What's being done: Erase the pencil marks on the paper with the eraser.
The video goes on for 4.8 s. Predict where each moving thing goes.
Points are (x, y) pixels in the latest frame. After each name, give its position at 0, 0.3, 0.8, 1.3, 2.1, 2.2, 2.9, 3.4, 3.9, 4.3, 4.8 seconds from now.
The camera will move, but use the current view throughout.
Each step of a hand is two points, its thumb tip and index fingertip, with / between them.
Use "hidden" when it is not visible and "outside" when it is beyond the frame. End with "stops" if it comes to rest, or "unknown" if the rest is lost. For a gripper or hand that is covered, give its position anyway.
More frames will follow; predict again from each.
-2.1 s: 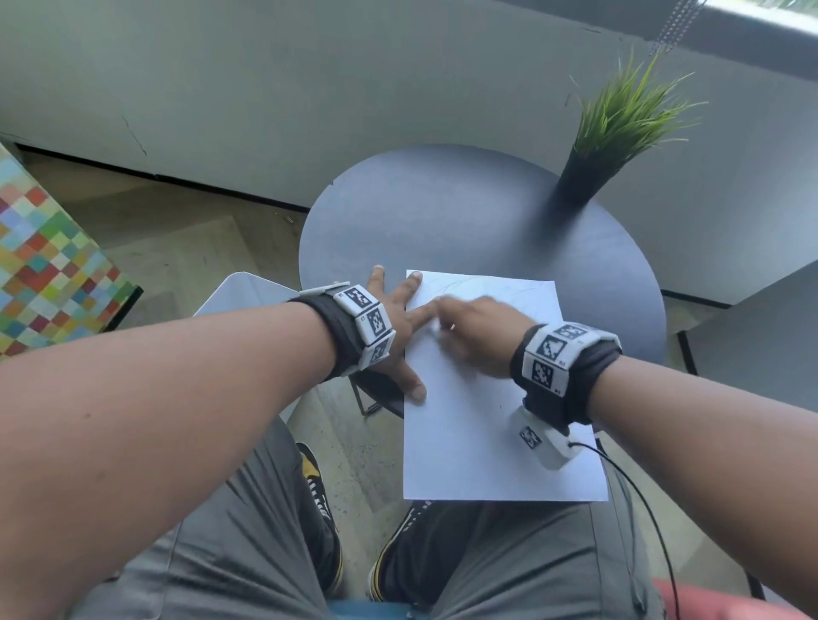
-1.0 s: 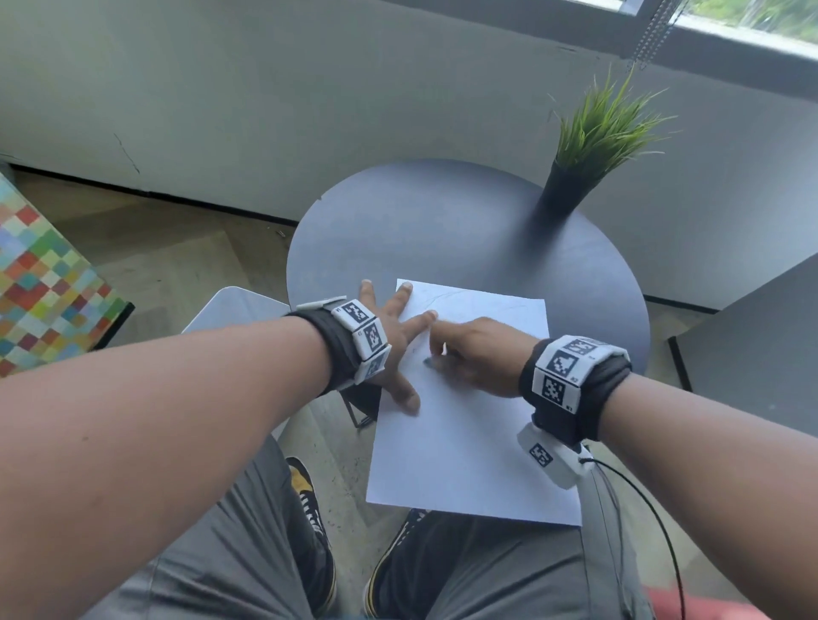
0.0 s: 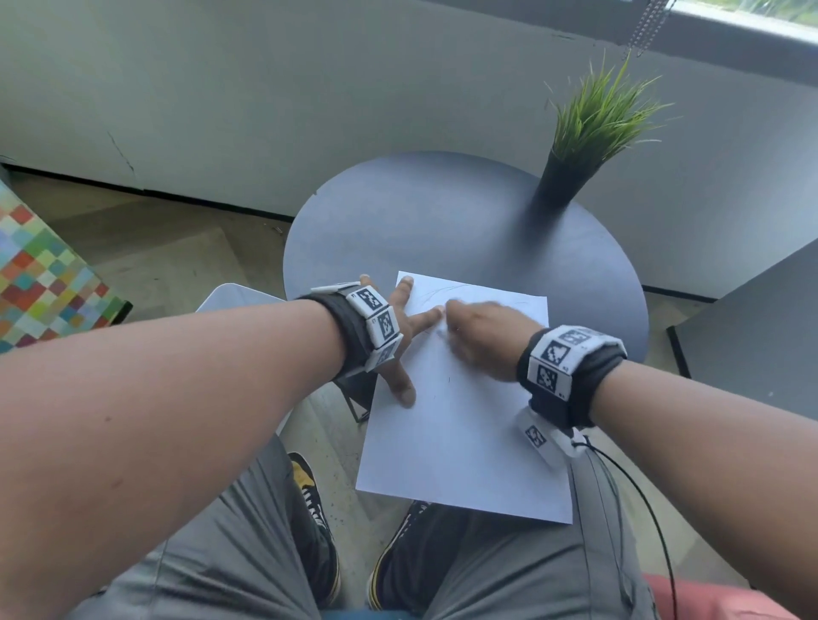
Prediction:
white sheet of paper: (467, 394) (466, 397) (467, 390) (465, 413) (458, 396) (453, 400) (484, 380) (467, 315) (476, 372) (490, 363) (486, 359)
small white eraser: (444, 331) (442, 357) (469, 332) (439, 386) (469, 369) (452, 381) (482, 340) (482, 288) (467, 318) (440, 326) (421, 326)
left hand: (416, 404)/(444, 303) (418, 403)/(444, 302) (416, 403)/(451, 309) (417, 404)/(450, 308) (450, 406)/(447, 317) (443, 409)/(451, 309) (422, 361)/(421, 320) (416, 368)/(411, 317) (389, 374)/(406, 306) (405, 375)/(420, 292) (401, 379)/(427, 290)
right hand: (449, 333)/(459, 328) (446, 358)/(462, 355) (468, 331)/(485, 331) (448, 386)/(465, 379) (470, 365)/(490, 365) (457, 377)/(476, 374) (480, 335)/(490, 333) (479, 295)/(483, 294) (463, 313)/(475, 314) (434, 322)/(449, 320) (414, 324)/(424, 322)

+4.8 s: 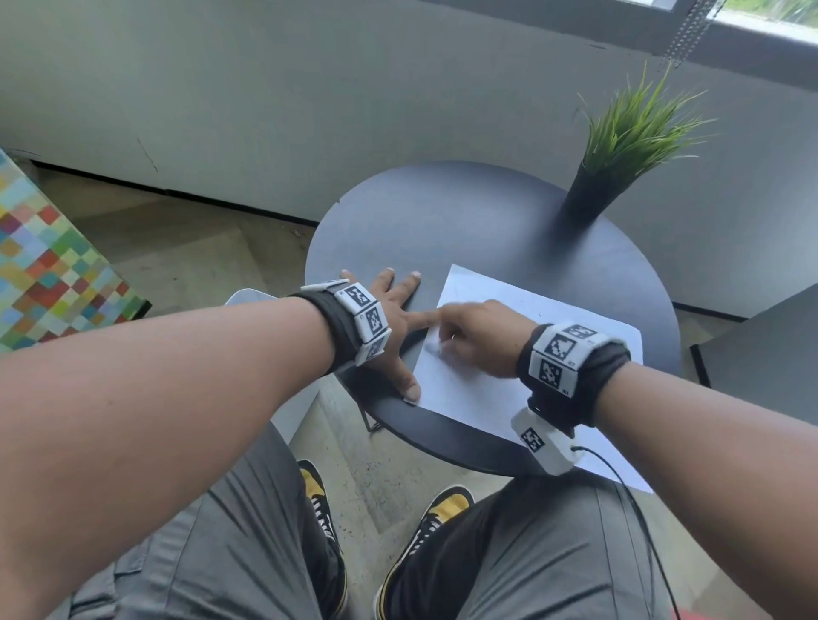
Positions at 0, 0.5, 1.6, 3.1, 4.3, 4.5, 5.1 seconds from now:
white sheet of paper: (511, 382) (502, 386) (514, 399) (547, 347) (524, 359) (537, 363) (539, 361)
small white eraser: (444, 345) (423, 345) (452, 348) (466, 366) (440, 406) (450, 387) (453, 384)
left hand: (422, 400)/(450, 306) (421, 401)/(442, 304) (420, 403)/(449, 299) (426, 405)/(451, 302) (438, 416)/(450, 304) stops
right hand: (436, 342)/(447, 341) (425, 337)/(433, 339) (446, 345)/(455, 341) (465, 363)/(482, 366) (439, 401)/(453, 396) (448, 383)/(470, 382) (453, 378)/(475, 380)

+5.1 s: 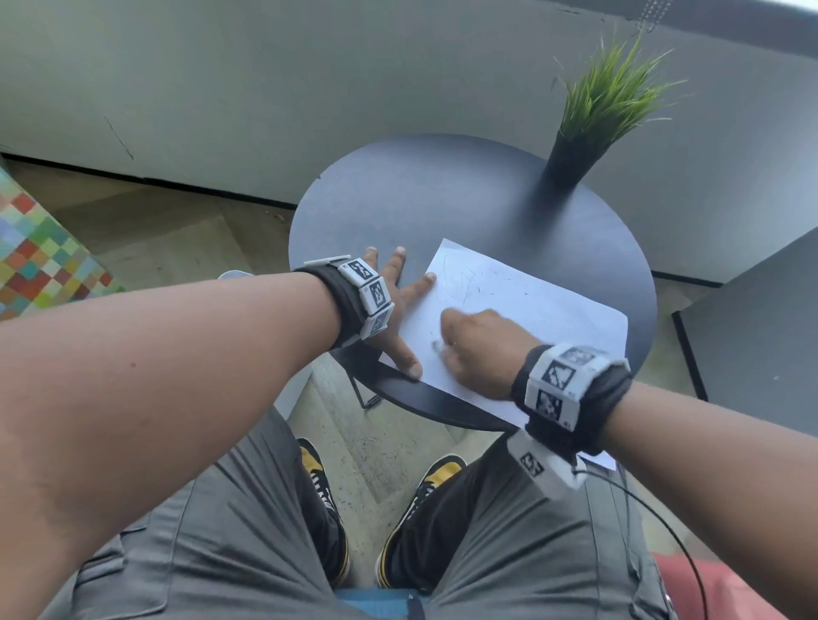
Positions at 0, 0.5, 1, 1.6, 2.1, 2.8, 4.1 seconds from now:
white sheet of paper: (520, 321) (501, 365) (499, 356) (494, 366) (491, 378) (493, 373) (499, 380)
small white eraser: (438, 346) (455, 327) (466, 310) (453, 298) (432, 357) (447, 330) (475, 318)
left hand: (424, 377)/(431, 269) (424, 378)/(435, 270) (442, 368)/(438, 272) (431, 374)/(443, 273) (427, 377)/(441, 271) (430, 380)/(444, 272) (416, 367)/(444, 271)
right hand: (438, 340)/(459, 341) (449, 323)/(469, 323) (462, 305)/(476, 302) (449, 294)/(463, 295) (437, 349)/(443, 348) (450, 329)/(462, 325) (471, 315)/(484, 315)

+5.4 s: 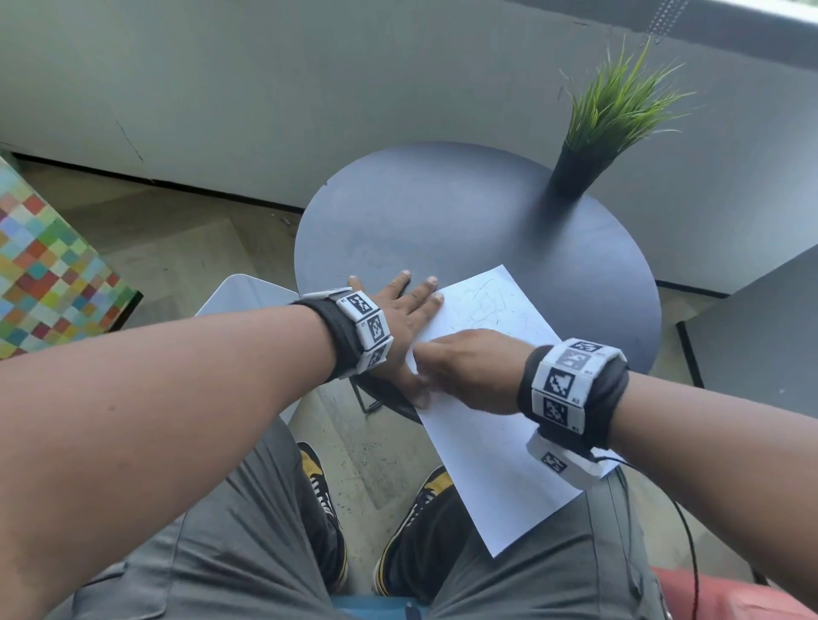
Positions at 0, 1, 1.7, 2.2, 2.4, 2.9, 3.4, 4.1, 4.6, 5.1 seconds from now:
white sheet of paper: (498, 415) (503, 413) (473, 416) (459, 417) (460, 418) (459, 417) (460, 417) (458, 417) (482, 409) (519, 382)
small white eraser: hidden (460, 321) (454, 331) (441, 356) (438, 345) (455, 349) (460, 350) (446, 387) (480, 356) (487, 341)
left hand: (432, 405)/(437, 292) (453, 400)/(449, 305) (413, 407)/(448, 303) (436, 417)/(435, 306) (437, 420)/(436, 307) (436, 420)/(442, 307) (433, 418)/(451, 309) (434, 421)/(452, 310) (456, 402)/(424, 320) (433, 370)/(425, 287)
right hand: (437, 379)/(433, 372) (455, 320)/(467, 314) (450, 330)/(463, 327) (440, 353)/(451, 348) (442, 342)/(450, 336) (456, 347)/(467, 346) (464, 348)/(475, 345) (453, 391)/(466, 386) (478, 353)/(492, 350) (491, 338)/(497, 335)

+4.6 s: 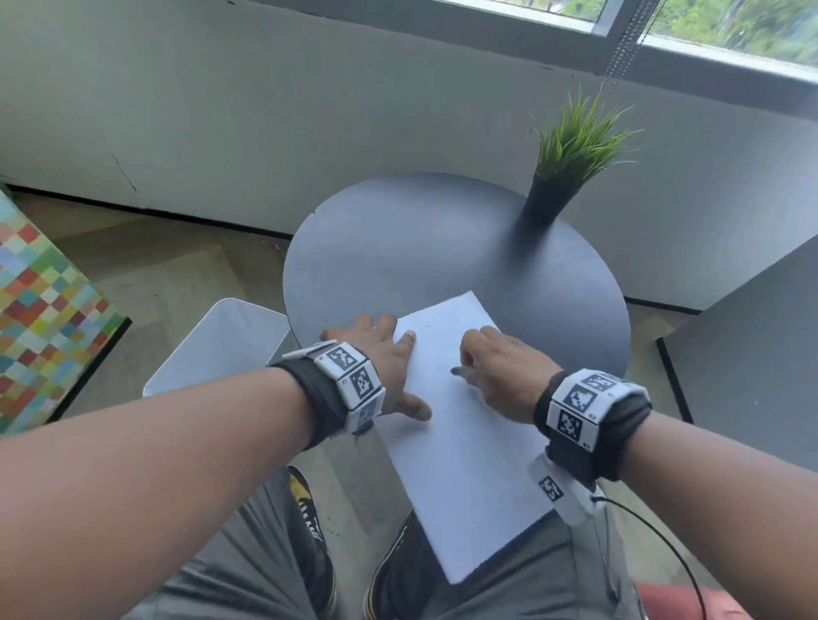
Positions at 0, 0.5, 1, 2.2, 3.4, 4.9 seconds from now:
white sheet of paper: (463, 422) (497, 394) (481, 392) (481, 394) (488, 401) (496, 416)
small white eraser: (460, 371) (466, 357) (419, 313) (418, 318) (433, 351) (430, 378)
left hand: (436, 415)/(407, 338) (415, 385)/(407, 307) (422, 390)/(414, 301) (420, 389)/(411, 300) (420, 394)/(411, 299) (433, 404)/(431, 311)
right hand: (458, 368)/(471, 365) (470, 354)/(476, 351) (417, 314)/(429, 310) (422, 319)/(427, 317) (435, 351)/(445, 345) (433, 373)/(446, 371)

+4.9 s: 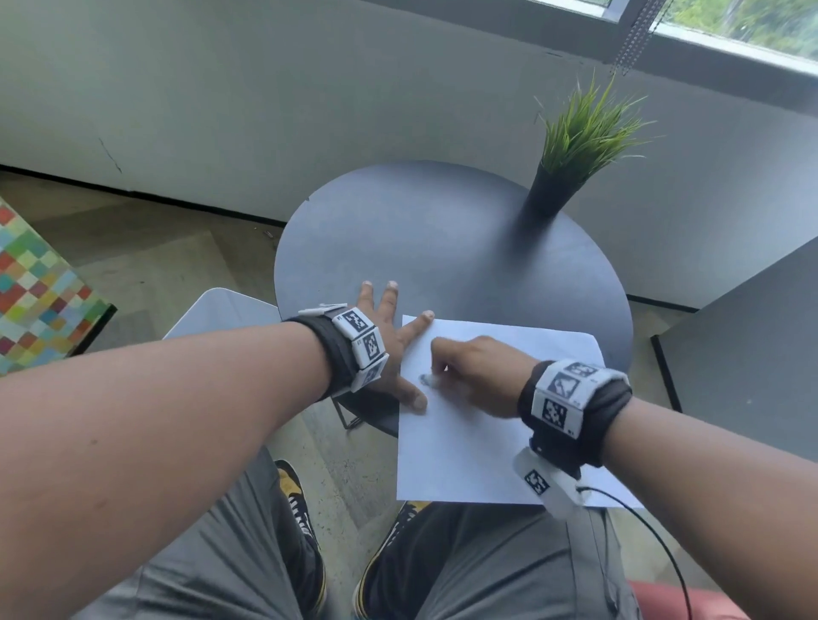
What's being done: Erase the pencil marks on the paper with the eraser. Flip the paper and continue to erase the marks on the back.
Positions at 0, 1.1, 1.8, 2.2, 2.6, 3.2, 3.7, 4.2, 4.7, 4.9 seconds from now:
white sheet of paper: (496, 419) (499, 404) (485, 372) (486, 320) (482, 329) (483, 331) (478, 350) (447, 341) (415, 337) (415, 337)
small white eraser: (428, 378) (480, 328) (465, 360) (420, 364) (414, 387) (414, 387) (549, 333) (577, 358) stops
left hand: (430, 406)/(430, 308) (428, 408)/(421, 308) (419, 411)/(436, 325) (421, 409)/(434, 316) (420, 408)/(433, 316) (421, 409)/(434, 316) (399, 406)/(425, 324) (344, 318)/(320, 296) (306, 349)/(295, 359) (334, 329)/(300, 366)
right hand: (431, 374)/(445, 371) (472, 323)/(489, 328) (456, 357)/(473, 349) (425, 358)/(427, 353) (419, 384)/(424, 375) (428, 383)/(434, 377) (542, 330)/(554, 334) (467, 388)/(456, 350) (460, 352)/(455, 335) (458, 363)/(454, 345)

